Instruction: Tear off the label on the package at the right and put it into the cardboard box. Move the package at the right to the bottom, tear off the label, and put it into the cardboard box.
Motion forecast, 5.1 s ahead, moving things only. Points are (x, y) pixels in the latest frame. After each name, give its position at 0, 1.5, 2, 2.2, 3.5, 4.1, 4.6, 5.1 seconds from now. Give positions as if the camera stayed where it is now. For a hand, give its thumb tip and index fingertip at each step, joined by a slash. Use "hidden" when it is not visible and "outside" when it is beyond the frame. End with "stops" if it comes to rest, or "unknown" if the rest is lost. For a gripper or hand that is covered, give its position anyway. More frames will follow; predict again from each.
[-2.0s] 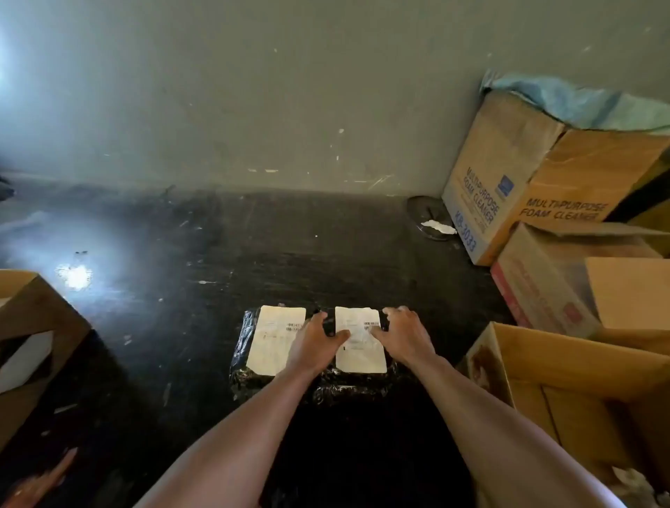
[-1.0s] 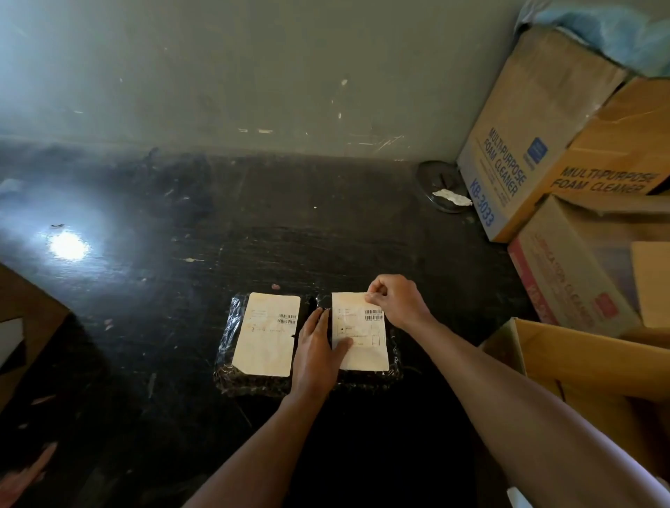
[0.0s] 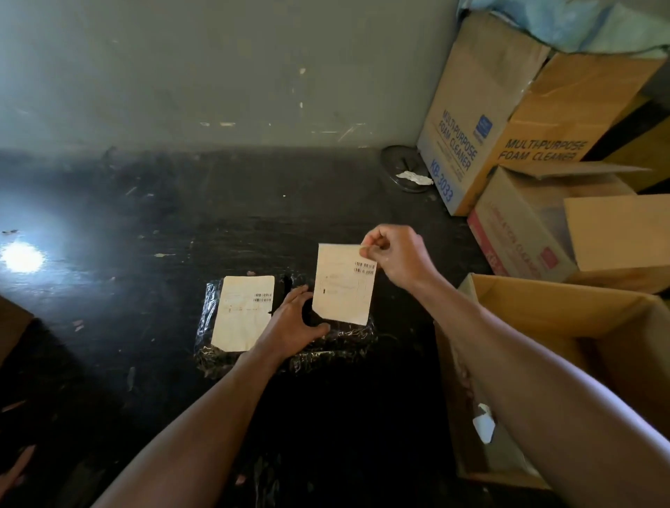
white shipping label: (344, 283) (535, 420) (543, 420) stops
black plastic-wrapped package: (335, 319) (335, 319) (335, 319) (335, 319) (330, 307) (336, 334) (324, 421) (334, 414)
left hand: (331, 327)/(313, 291) (536, 382)/(517, 322) (530, 373)/(516, 319) (533, 367)/(519, 316) (321, 325)/(301, 301) (323, 369)/(305, 333) (307, 474)/(289, 427) (313, 418)/(290, 383)
right hand: (363, 252)/(362, 249) (561, 384)/(573, 376) (564, 382)/(587, 369) (564, 381)/(587, 372) (343, 318)/(366, 297) (350, 363)/(376, 329) (335, 470)/(365, 422) (339, 420)/(371, 382)

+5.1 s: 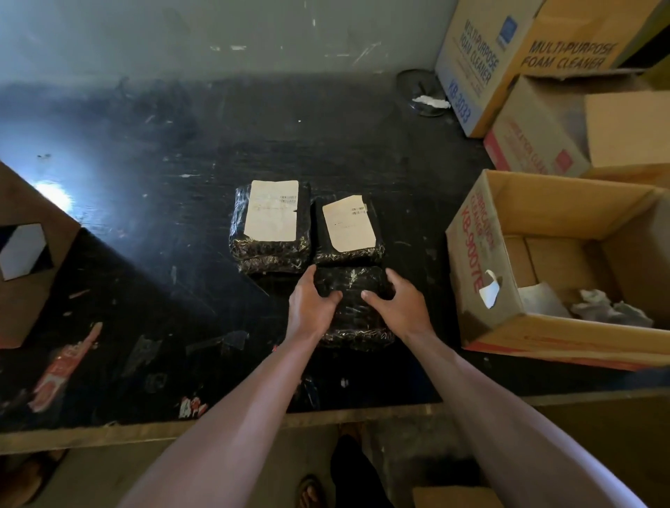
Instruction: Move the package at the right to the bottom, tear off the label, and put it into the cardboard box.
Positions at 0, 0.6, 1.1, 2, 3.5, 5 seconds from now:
white shipping label: (349, 223) (349, 223) (349, 224) (353, 217) (549, 212) (545, 275)
left hand: (338, 290)/(316, 266) (354, 230)/(336, 211) (347, 235)/(318, 214) (347, 240)/(325, 215) (536, 228)/(506, 180) (448, 193)/(424, 156)
right hand: (360, 291)/(388, 268) (362, 217)/(379, 198) (356, 207)/(358, 195) (366, 195)/(369, 191) (594, 190)/(602, 184) (505, 194)/(518, 188)

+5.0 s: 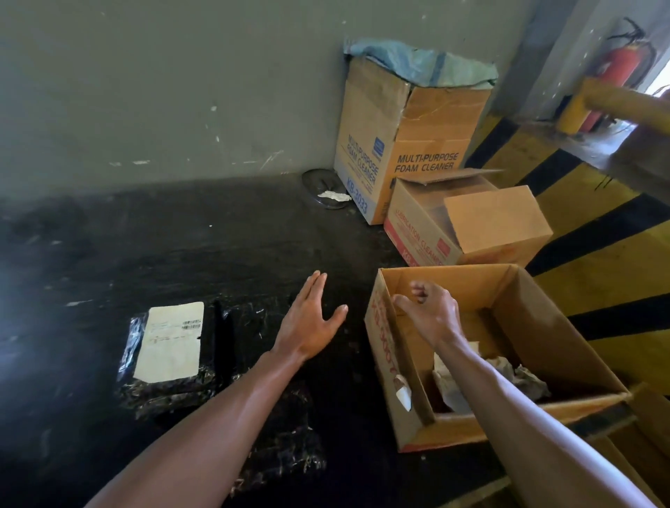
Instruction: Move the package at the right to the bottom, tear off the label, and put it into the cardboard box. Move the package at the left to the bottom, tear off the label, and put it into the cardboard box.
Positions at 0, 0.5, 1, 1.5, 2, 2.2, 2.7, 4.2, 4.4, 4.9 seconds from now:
white shipping label: (171, 341) (171, 341) (164, 340) (160, 341) (145, 340) (142, 340) (122, 313) (433, 331) (430, 337) (444, 365)
left hand: (346, 303)/(321, 269) (179, 327)/(146, 307) (155, 350)/(127, 328) (159, 355)/(127, 328) (158, 361)/(139, 324) (157, 369)/(143, 327) (154, 378)/(146, 329) (433, 357)/(398, 299) (431, 356)/(397, 300) (426, 351)/(397, 297)
right hand: (396, 296)/(406, 287) (247, 296)/(263, 279) (185, 317)/(200, 301) (182, 305)/(178, 310) (171, 302)/(168, 304) (167, 301)/(166, 302) (155, 266)/(155, 266) (462, 324)/(459, 314) (452, 324)/(452, 319) (446, 327)/(452, 322)

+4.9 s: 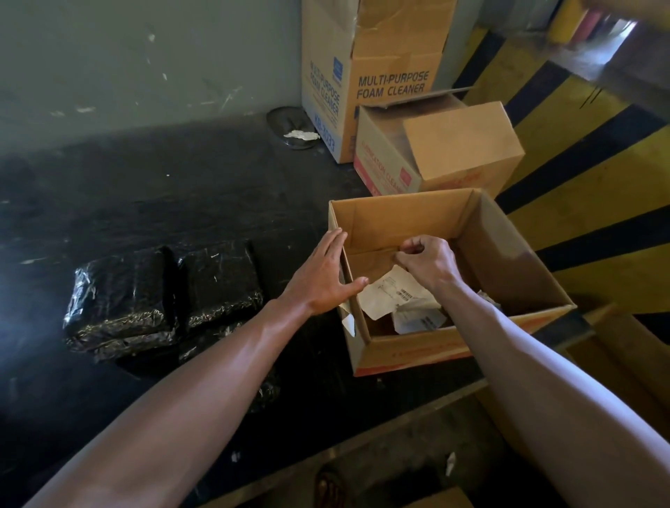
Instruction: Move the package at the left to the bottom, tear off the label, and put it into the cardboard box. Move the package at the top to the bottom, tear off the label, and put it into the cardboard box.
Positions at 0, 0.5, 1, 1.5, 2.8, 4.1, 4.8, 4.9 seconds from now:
white shipping label: hidden hidden hidden hidden (91, 315) (123, 301) (110, 301) (107, 302)
black plastic-wrapped package: (121, 299) (121, 299) (126, 297) (133, 294) (130, 403) (126, 408) stops
left hand: (370, 278)/(342, 227) (267, 257)/(233, 223) (88, 303)/(52, 290) (96, 296)/(68, 273) (80, 398)/(66, 371) (119, 307)/(85, 288) stops
right hand: (395, 255)/(402, 250) (341, 227)/(355, 221) (161, 272)/(190, 250) (105, 290)/(162, 271) (129, 381)/(162, 343) (143, 274)/(146, 267) (134, 270)/(132, 277) (133, 269)/(129, 276)

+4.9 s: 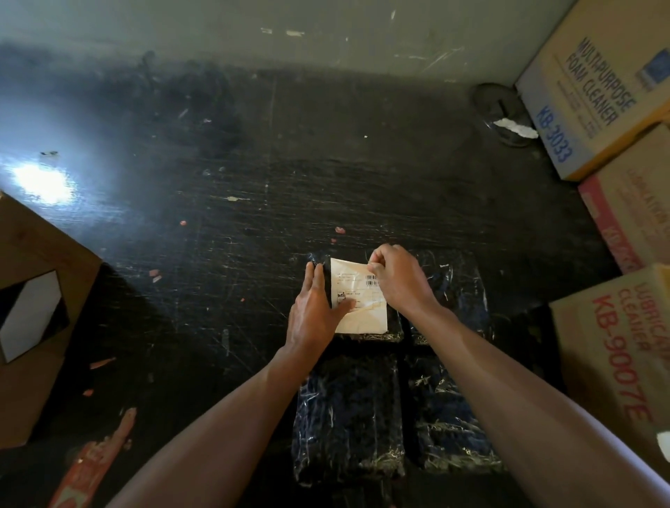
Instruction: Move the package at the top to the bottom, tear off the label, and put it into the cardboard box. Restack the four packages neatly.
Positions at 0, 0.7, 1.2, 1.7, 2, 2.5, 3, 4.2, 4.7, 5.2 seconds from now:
white shipping label: (358, 297) (358, 297) (360, 301) (365, 302) (369, 304) (394, 261) (542, 296) outside stops
left hand: (352, 299)/(314, 260) (354, 300)/(322, 258) (347, 308)/(338, 268) (353, 324)/(336, 270) (353, 327)/(334, 274) (355, 326)/(335, 274) (434, 313)/(405, 255) outside outside/(641, 333) (511, 428)/(449, 383)
right hand: (374, 261)/(371, 269) (369, 261)/(365, 263) (374, 267)/(371, 269) (383, 266)/(380, 270) (389, 266)/(385, 270) (421, 220)/(417, 220) (594, 280)/(603, 274) outside outside (586, 400)/(596, 348)

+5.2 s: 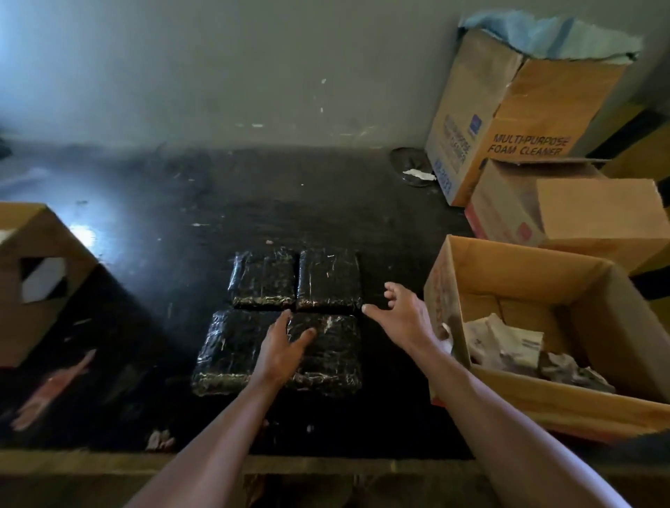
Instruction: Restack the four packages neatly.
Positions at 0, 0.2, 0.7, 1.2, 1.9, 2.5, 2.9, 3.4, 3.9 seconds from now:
black plastic-wrapped package: (327, 353) (327, 353) (324, 350) (328, 271) (327, 262) stops
black plastic-wrapped package: (239, 351) (239, 351) (239, 351) (239, 351) (239, 351) (242, 349) (240, 337) (243, 263) (256, 260)
left hand: (318, 326)/(297, 313) (310, 352)/(290, 334) (316, 370)/(291, 340) (321, 288)/(289, 263) (316, 283)/(292, 254) (226, 354)/(198, 329) (221, 358)/(202, 329) (225, 277)/(208, 256) (244, 267)/(226, 251)
right hand: (363, 304)/(388, 281) (338, 346)/(367, 320) (327, 370)/(362, 335) (332, 283)/(368, 256) (334, 276)/(363, 253) (257, 350)/(287, 322) (234, 360)/(276, 324) (238, 276)/(281, 250) (256, 265)/(286, 246)

